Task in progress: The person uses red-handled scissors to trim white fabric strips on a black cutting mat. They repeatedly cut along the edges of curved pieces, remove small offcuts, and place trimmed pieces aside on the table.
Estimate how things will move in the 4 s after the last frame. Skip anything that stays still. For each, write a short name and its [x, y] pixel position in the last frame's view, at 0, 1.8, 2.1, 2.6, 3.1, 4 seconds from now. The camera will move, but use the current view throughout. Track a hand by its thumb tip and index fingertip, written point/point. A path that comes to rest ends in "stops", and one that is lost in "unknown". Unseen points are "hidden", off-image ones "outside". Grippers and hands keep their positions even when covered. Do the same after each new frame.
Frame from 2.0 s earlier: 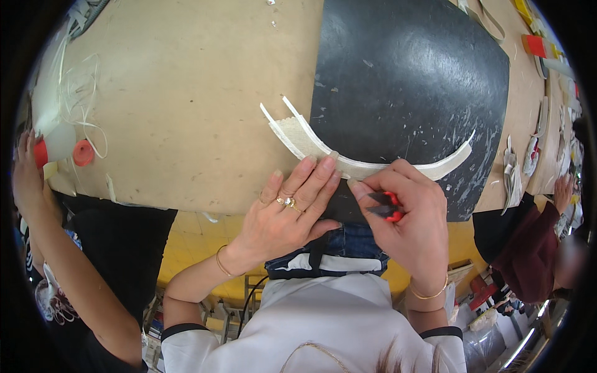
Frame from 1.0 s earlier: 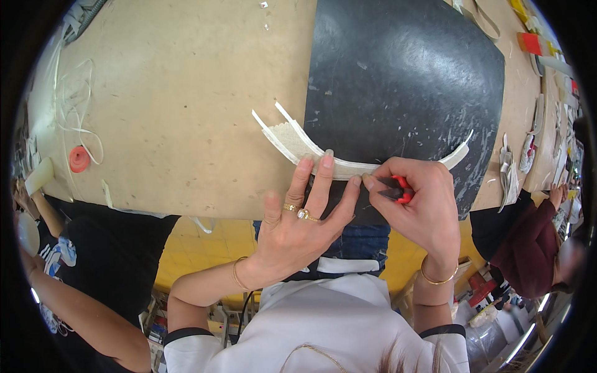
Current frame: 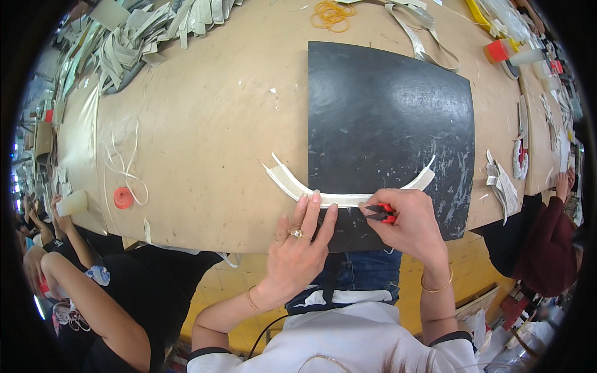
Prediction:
red-handled thread snips: [382, 214] [363, 226] [380, 207] [400, 244] [388, 224] [378, 220]
curved cream fabric piece with white edging: [345, 200] [336, 202] [353, 187] [365, 206] [351, 209] [345, 204]
long thin white tape strip: [349, 207] [334, 209] [361, 199] [367, 220] [353, 215] [359, 213]
left hand: [314, 238]/[331, 208] [324, 247]/[319, 214] [350, 233]/[337, 199] [346, 249]/[345, 215] [335, 248]/[330, 217] [347, 242]/[351, 212]
right hand: [369, 212]/[376, 210] [362, 221]/[359, 212] [381, 204]/[373, 194] [392, 241]/[388, 231] [378, 224]/[379, 217] [366, 224]/[374, 217]

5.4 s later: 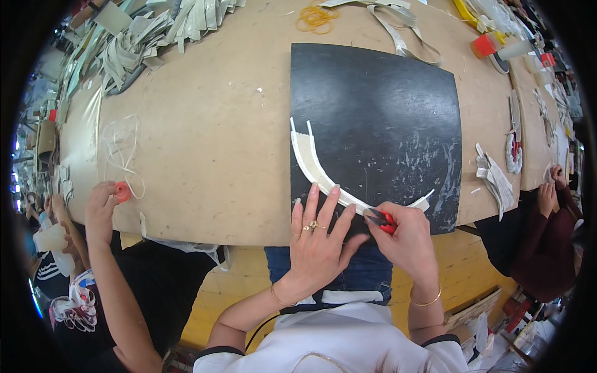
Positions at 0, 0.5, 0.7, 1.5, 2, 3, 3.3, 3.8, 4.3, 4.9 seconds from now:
red-handled thread snips: [383, 221] [382, 211] [385, 214] [438, 117] [401, 140] [363, 184] [366, 177] [342, 191] [346, 184] [340, 185]
long thin white tape strip: [360, 214] [360, 202] [362, 206] [370, 122] [374, 132] [358, 123] [362, 134] [355, 137] stops
left hand: [356, 234]/[352, 207] [353, 214]/[356, 199] [358, 214]/[362, 197] [343, 189]/[343, 181] [330, 179]/[330, 166] [338, 190]/[347, 163] [335, 186]/[338, 157] [315, 163]/[315, 144] [318, 165]/[318, 147] [321, 166]/[322, 148]
right hand: [369, 219]/[375, 219] [365, 215]/[375, 218] [368, 212]/[376, 219] [404, 103]/[381, 113] [385, 136]/[394, 132] [348, 190]/[351, 180] [352, 184]/[352, 168] [341, 202]/[340, 180] [333, 193]/[329, 168] [329, 190]/[331, 175]

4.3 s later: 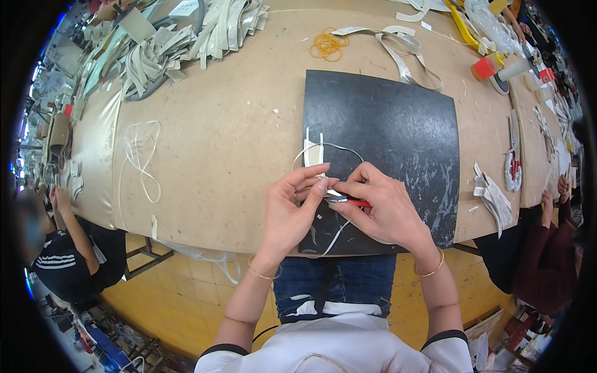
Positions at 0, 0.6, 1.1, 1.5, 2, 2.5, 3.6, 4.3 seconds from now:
red-handled thread snips: [351, 200] [345, 201] [402, 182] [381, 177] [411, 188] [373, 256] [377, 253] [424, 285]
long thin white tape strip: [358, 155] [358, 156] [366, 170] [366, 171] [360, 188] [348, 187] [327, 211] [358, 267]
short white tape offcut: hidden [329, 191] [207, 178] stops
left hand: [326, 182]/[327, 166] [328, 183]/[330, 167] [224, 197]/[219, 180] [336, 232]/[336, 226] [331, 238]/[331, 236] [331, 247]/[337, 237] [328, 260]/[329, 253] [257, 236]/[262, 239]
right hand: [338, 208]/[336, 186] [335, 206]/[337, 192] [382, 178]/[397, 174] [367, 174]/[380, 183] [379, 177]/[391, 167] [365, 253]/[363, 246] [347, 263]/[349, 266] [426, 282]/[423, 286]

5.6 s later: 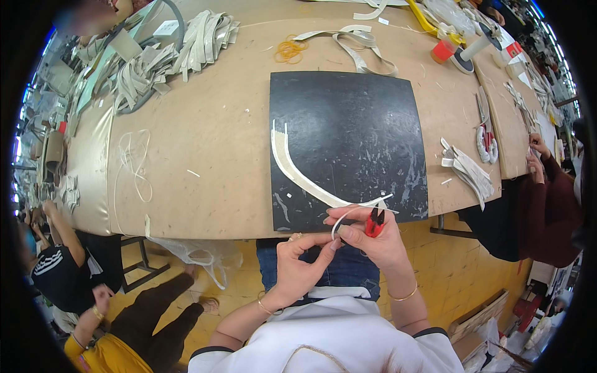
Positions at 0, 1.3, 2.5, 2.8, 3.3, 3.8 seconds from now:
red-handled thread snips: [375, 223] [405, 270] [391, 235] [382, 242] [367, 246] [376, 208]
curved cream fabric piece with white edging: [314, 190] [318, 190] [344, 197] [333, 194] stops
long thin white tape strip: [345, 214] [362, 262] [350, 228] [339, 238] [323, 240] [345, 190]
left hand: [334, 244]/[337, 237] [344, 248]/[341, 203] [330, 240]/[334, 203] [314, 241]/[314, 222] [328, 232]/[330, 222] [322, 209]/[321, 196]
right hand: [341, 227]/[332, 218] [380, 287]/[375, 282] [364, 238]/[358, 239] [354, 248]/[348, 244] [349, 257]/[337, 246] [354, 207]/[353, 206]

